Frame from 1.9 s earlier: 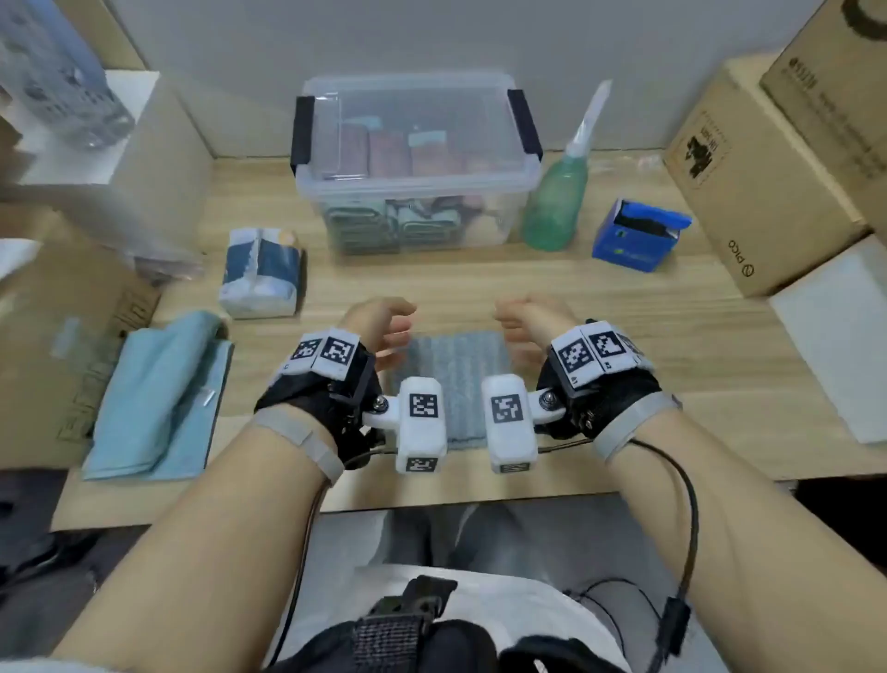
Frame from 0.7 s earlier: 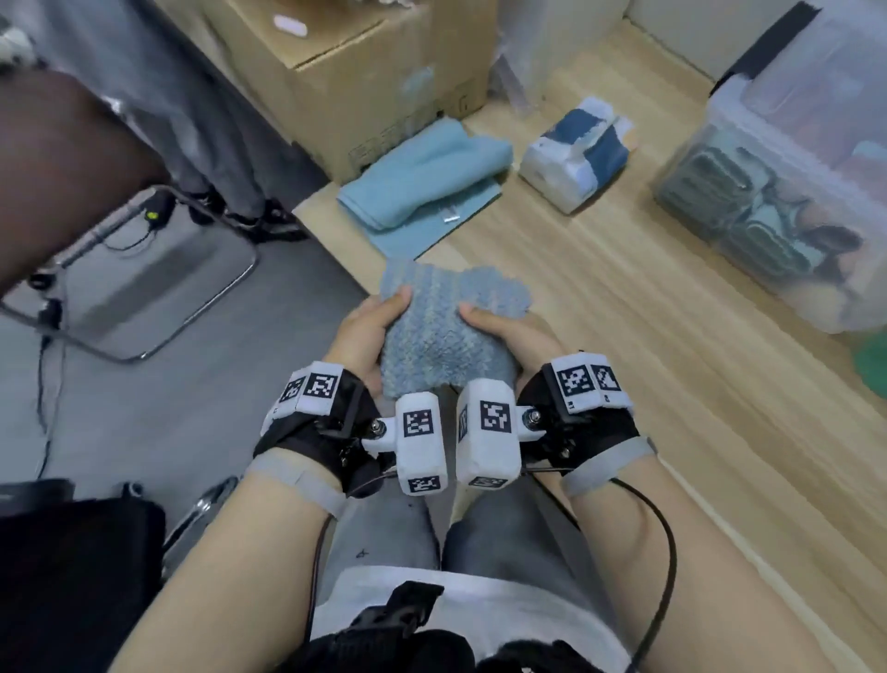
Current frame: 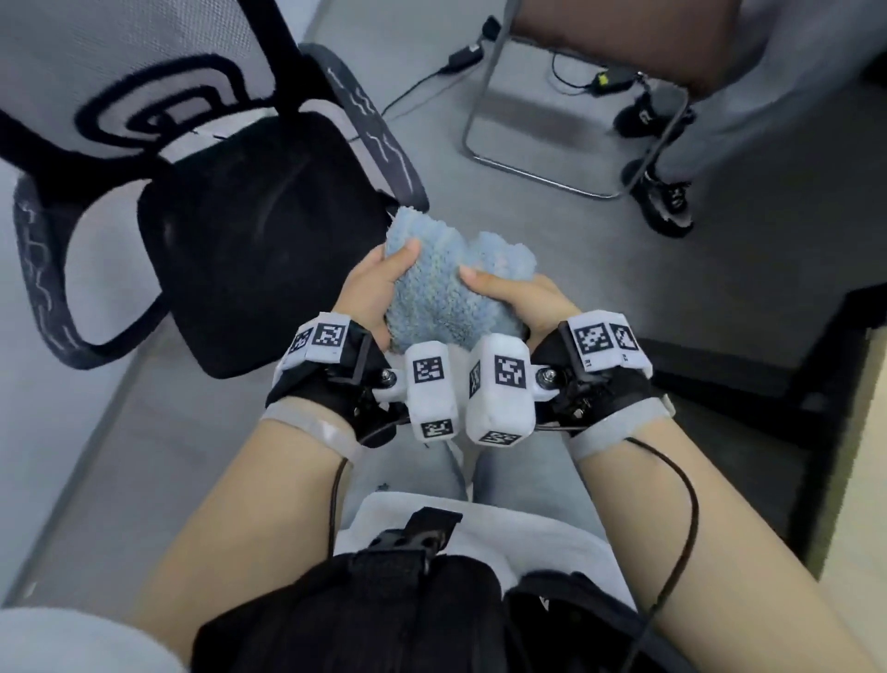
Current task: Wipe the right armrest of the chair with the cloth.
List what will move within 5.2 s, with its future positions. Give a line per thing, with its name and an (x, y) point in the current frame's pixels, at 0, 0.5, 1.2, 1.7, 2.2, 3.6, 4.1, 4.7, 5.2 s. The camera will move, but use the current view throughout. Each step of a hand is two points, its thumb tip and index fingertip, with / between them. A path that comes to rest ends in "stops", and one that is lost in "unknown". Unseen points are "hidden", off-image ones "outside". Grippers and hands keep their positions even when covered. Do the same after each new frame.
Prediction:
fluffy blue-grey cloth: (449, 284) (355, 172) (370, 49) (317, 73) (327, 78) (331, 79) (338, 88) (354, 106) (353, 111)
left hand: (420, 248)/(429, 251) (317, 154)/(331, 171) (350, 133)/(353, 122) (376, 151)/(374, 129) (381, 172)/(381, 147) (375, 152)/(371, 127) (392, 173)/(393, 157) (386, 155)/(395, 156) (386, 163)/(396, 152)
right hand: (451, 278)/(456, 287) (336, 132)/(358, 169) (354, 84)/(367, 91) (331, 97)/(310, 78) (338, 84)/(319, 65) (352, 90)/(332, 80) (358, 98)/(349, 94) (378, 128)/(356, 106) (373, 126)/(343, 94)

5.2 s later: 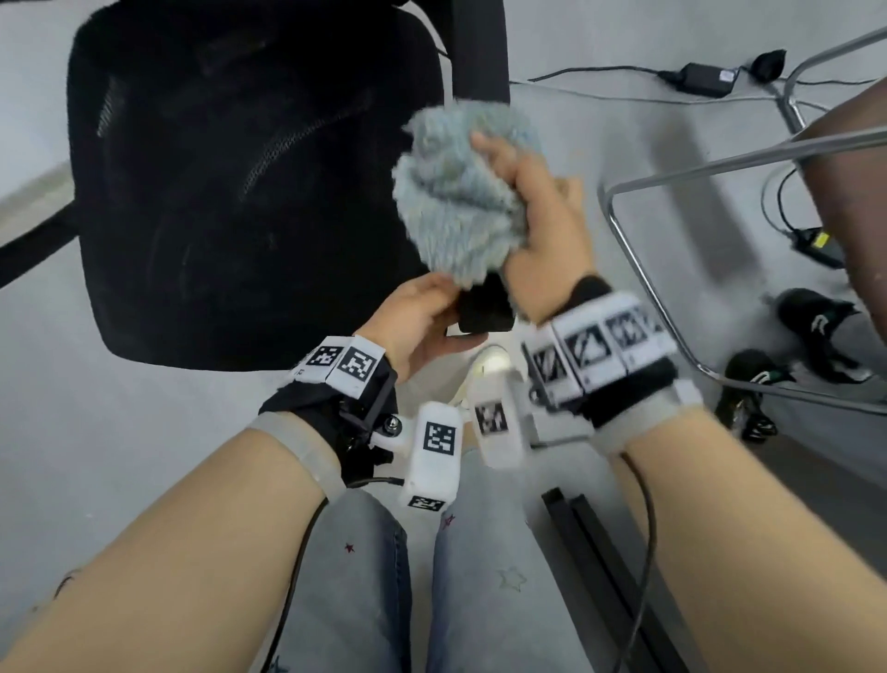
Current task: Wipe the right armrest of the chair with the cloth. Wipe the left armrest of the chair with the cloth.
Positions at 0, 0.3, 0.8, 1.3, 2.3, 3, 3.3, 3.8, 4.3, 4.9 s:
fluffy blue-grey cloth: (463, 190) (474, 263) (483, 275) (491, 259) (78, 196) outside outside outside outside outside
left hand: (462, 281)/(486, 281) (402, 226)/(497, 249) (431, 241)/(494, 254) (402, 199)/(518, 231) outside outside outside outside outside outside
right hand: (481, 227)/(470, 142) (492, 290)/(476, 243) (474, 323)/(481, 289) (496, 312)/(473, 259) (110, 236)/(71, 156) outside outside outside outside outside

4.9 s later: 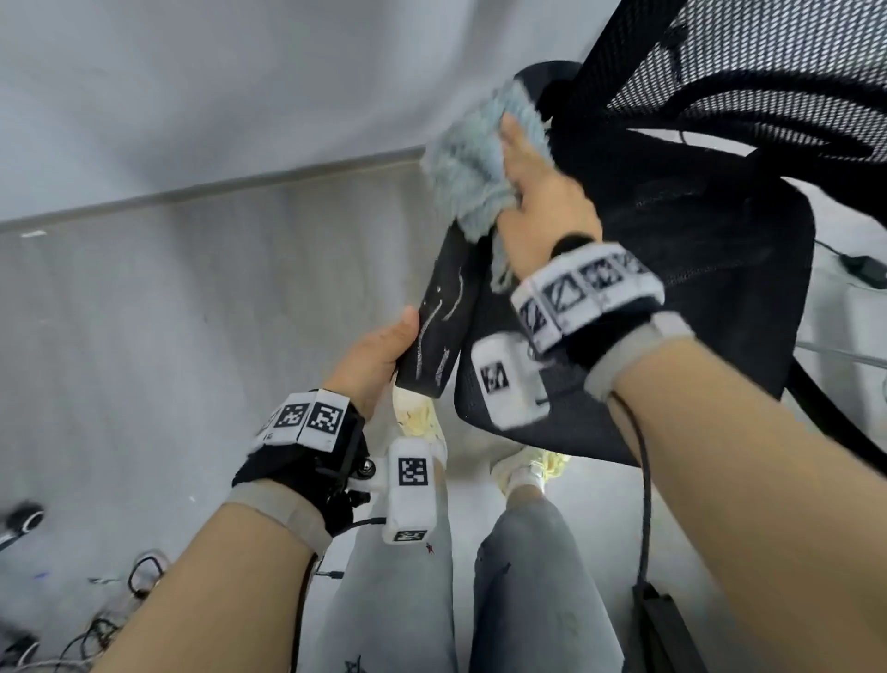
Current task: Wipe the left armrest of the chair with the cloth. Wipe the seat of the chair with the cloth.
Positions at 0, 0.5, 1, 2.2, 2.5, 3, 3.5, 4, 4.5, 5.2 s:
fluffy blue-grey cloth: (482, 160) (454, 232) (449, 226) (454, 225) (420, 329) (412, 340) (477, 314) (409, 345) (581, 384) (692, 321)
left hand: (419, 311)/(454, 328) (412, 300)/(442, 322) (411, 296)/(444, 317) (329, 314)/(409, 301) (325, 314)/(422, 310) (323, 333)/(415, 321) (320, 325)/(401, 318) (329, 332)/(401, 326) (439, 408)/(449, 395) (569, 322)/(541, 286)
right hand: (517, 202)/(502, 108) (496, 264)/(446, 187) (499, 246)/(441, 177) (483, 272)/(447, 195) (452, 377)/(399, 345) (424, 389)/(414, 403) (486, 335)/(463, 335) (419, 389)/(377, 344) (575, 409)/(587, 362) (683, 376)/(671, 330)

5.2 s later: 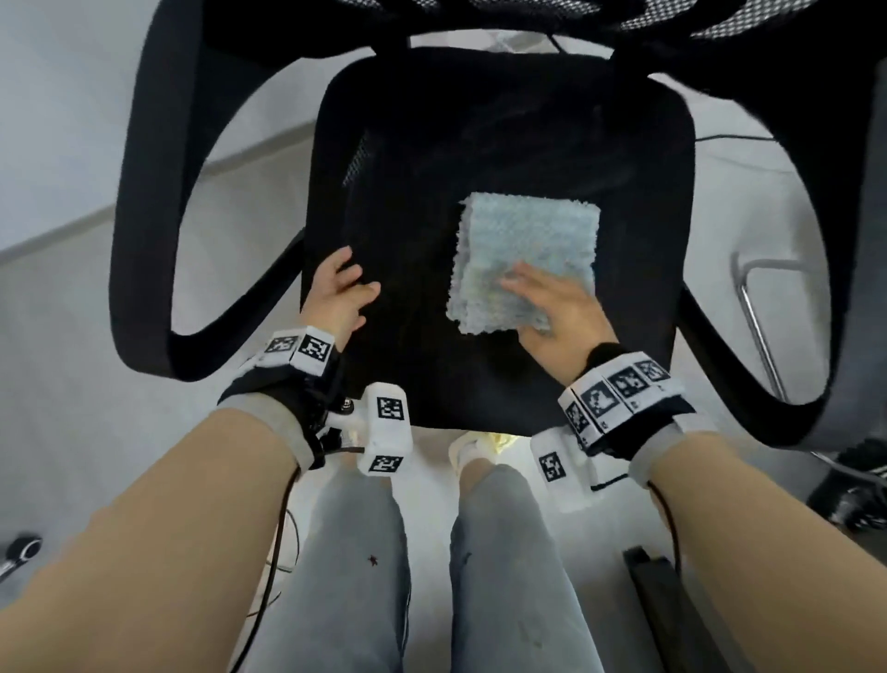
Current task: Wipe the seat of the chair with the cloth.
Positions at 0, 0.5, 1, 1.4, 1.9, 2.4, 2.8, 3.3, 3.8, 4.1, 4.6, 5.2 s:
fluffy blue-grey cloth: (524, 260) (474, 274) (502, 248) (573, 243) (575, 277) (450, 329) (401, 349) (480, 305) (603, 325) (404, 380) (430, 369) (586, 343)
left hand: (377, 285)/(352, 249) (390, 326)/(316, 240) (389, 326)/(316, 240) (390, 330)/(319, 237) (367, 391)/(321, 298) (356, 391)/(323, 300) (359, 389)/(323, 302) (355, 392)/(325, 302) (354, 393)/(324, 303) (358, 392)/(326, 303) (354, 406)/(327, 306) (434, 373)/(345, 292)
right hand: (525, 325)/(504, 274) (410, 285)/(446, 225) (467, 266)/(474, 201) (551, 262)/(562, 186) (536, 308)/(547, 232) (448, 356)/(412, 313) (382, 378)/(358, 328) (440, 317)/(451, 263) (566, 339)/(593, 280) (381, 416)/(360, 364) (405, 396)/(399, 343) (550, 349)/(573, 294)

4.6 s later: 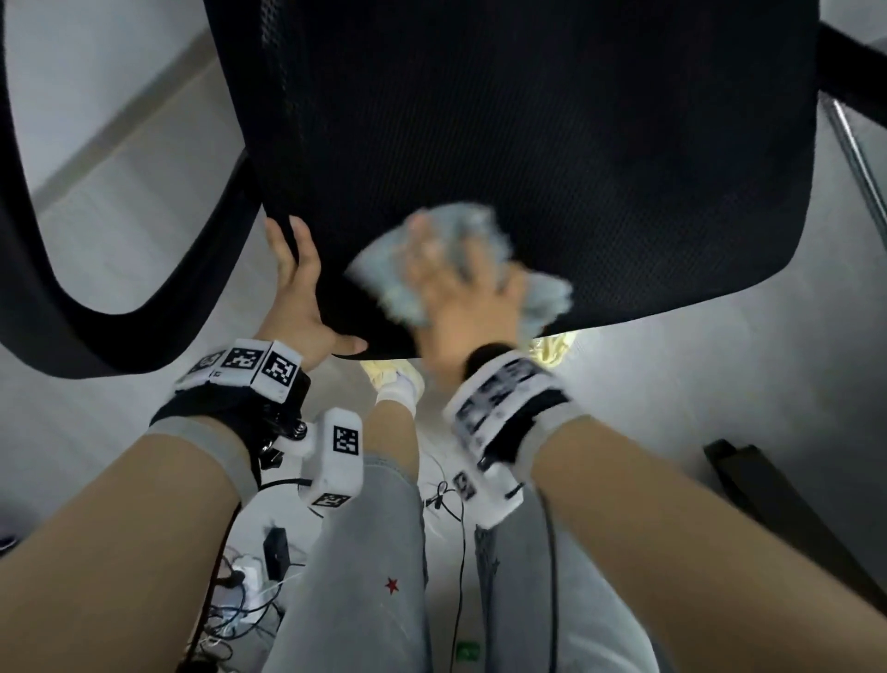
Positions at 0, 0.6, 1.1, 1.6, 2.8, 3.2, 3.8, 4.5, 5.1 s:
fluffy blue-grey cloth: (450, 271) (667, 177) (642, 28) outside outside outside outside outside outside
left hand: (364, 341)/(294, 215) (457, 273)/(311, 187) (483, 218)/(324, 151) (432, 90)/(310, 108) (479, 105)/(295, 17) (479, 114)/(300, 18) (471, 125)/(306, 35) (482, 120)/(307, 33) (481, 118)/(305, 22)
right hand: (425, 314)/(401, 245) (613, 202)/(639, 104) (577, 69)/outside outside (490, 22)/outside outside (568, 12)/outside outside outside

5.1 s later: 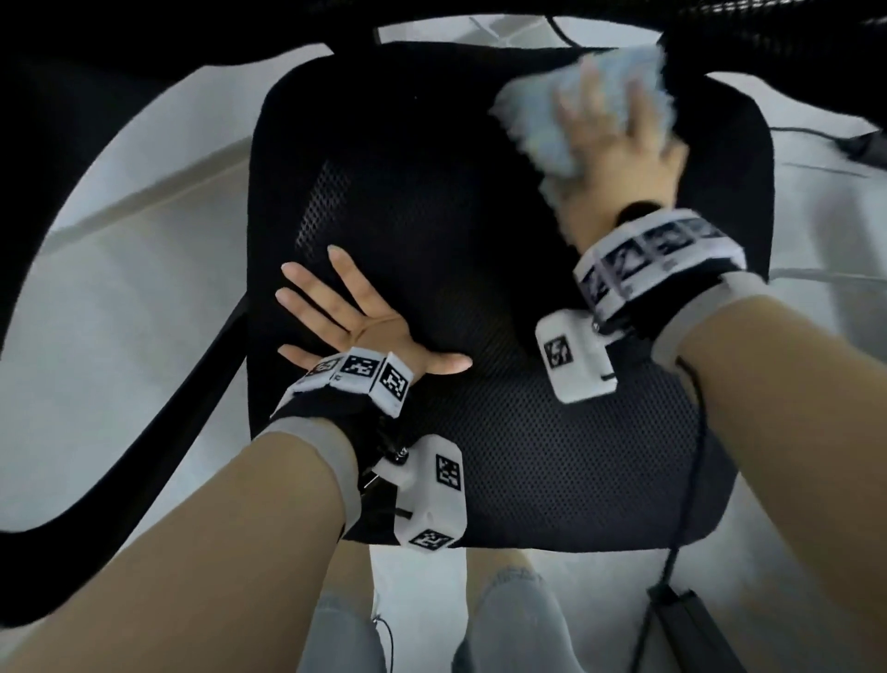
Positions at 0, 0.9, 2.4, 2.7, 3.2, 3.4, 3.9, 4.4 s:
fluffy blue-grey cloth: (589, 128) (530, 169) (319, 270) (331, 220) (452, 106) (617, 126) (588, 237) (507, 299)
left hand: (480, 351)/(330, 247) (481, 350)/(329, 249) (331, 419)/(257, 327) (324, 410)/(249, 308) (321, 406)/(252, 311) (323, 403)/(252, 310) (328, 418)/(249, 335) (324, 415)/(247, 332)
right hand: (560, 178)/(557, 85) (524, 214)/(504, 132) (315, 303)/(241, 260) (321, 257)/(269, 178) (456, 160)/(429, 60) (574, 169)/(606, 84) (572, 285)/(563, 194) (507, 341)/(479, 267)

